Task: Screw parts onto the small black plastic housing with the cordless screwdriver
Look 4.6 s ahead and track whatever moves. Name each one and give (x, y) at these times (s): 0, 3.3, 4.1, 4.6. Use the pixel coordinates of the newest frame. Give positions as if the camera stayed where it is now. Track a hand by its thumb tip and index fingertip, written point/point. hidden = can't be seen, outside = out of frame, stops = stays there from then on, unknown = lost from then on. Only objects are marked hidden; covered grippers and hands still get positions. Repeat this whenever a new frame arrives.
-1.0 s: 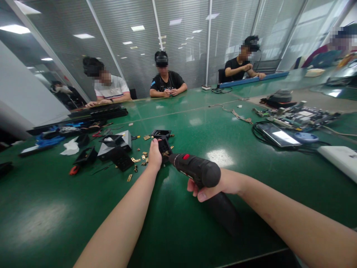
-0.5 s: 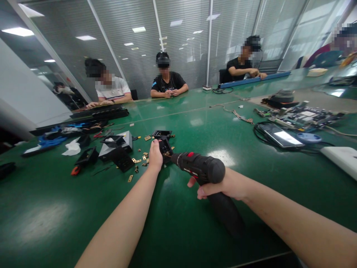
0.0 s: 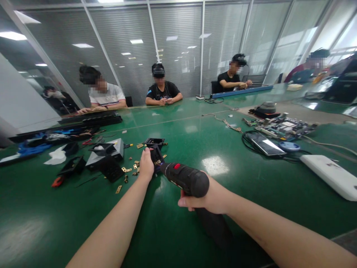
right hand: (174, 213)/(174, 189) (185, 209)/(178, 193) (185, 208)/(178, 193) (184, 210)/(180, 198)

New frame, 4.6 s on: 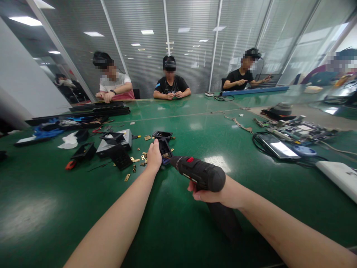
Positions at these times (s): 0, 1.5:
right hand: (193, 202)/(189, 190) (194, 201)/(185, 183)

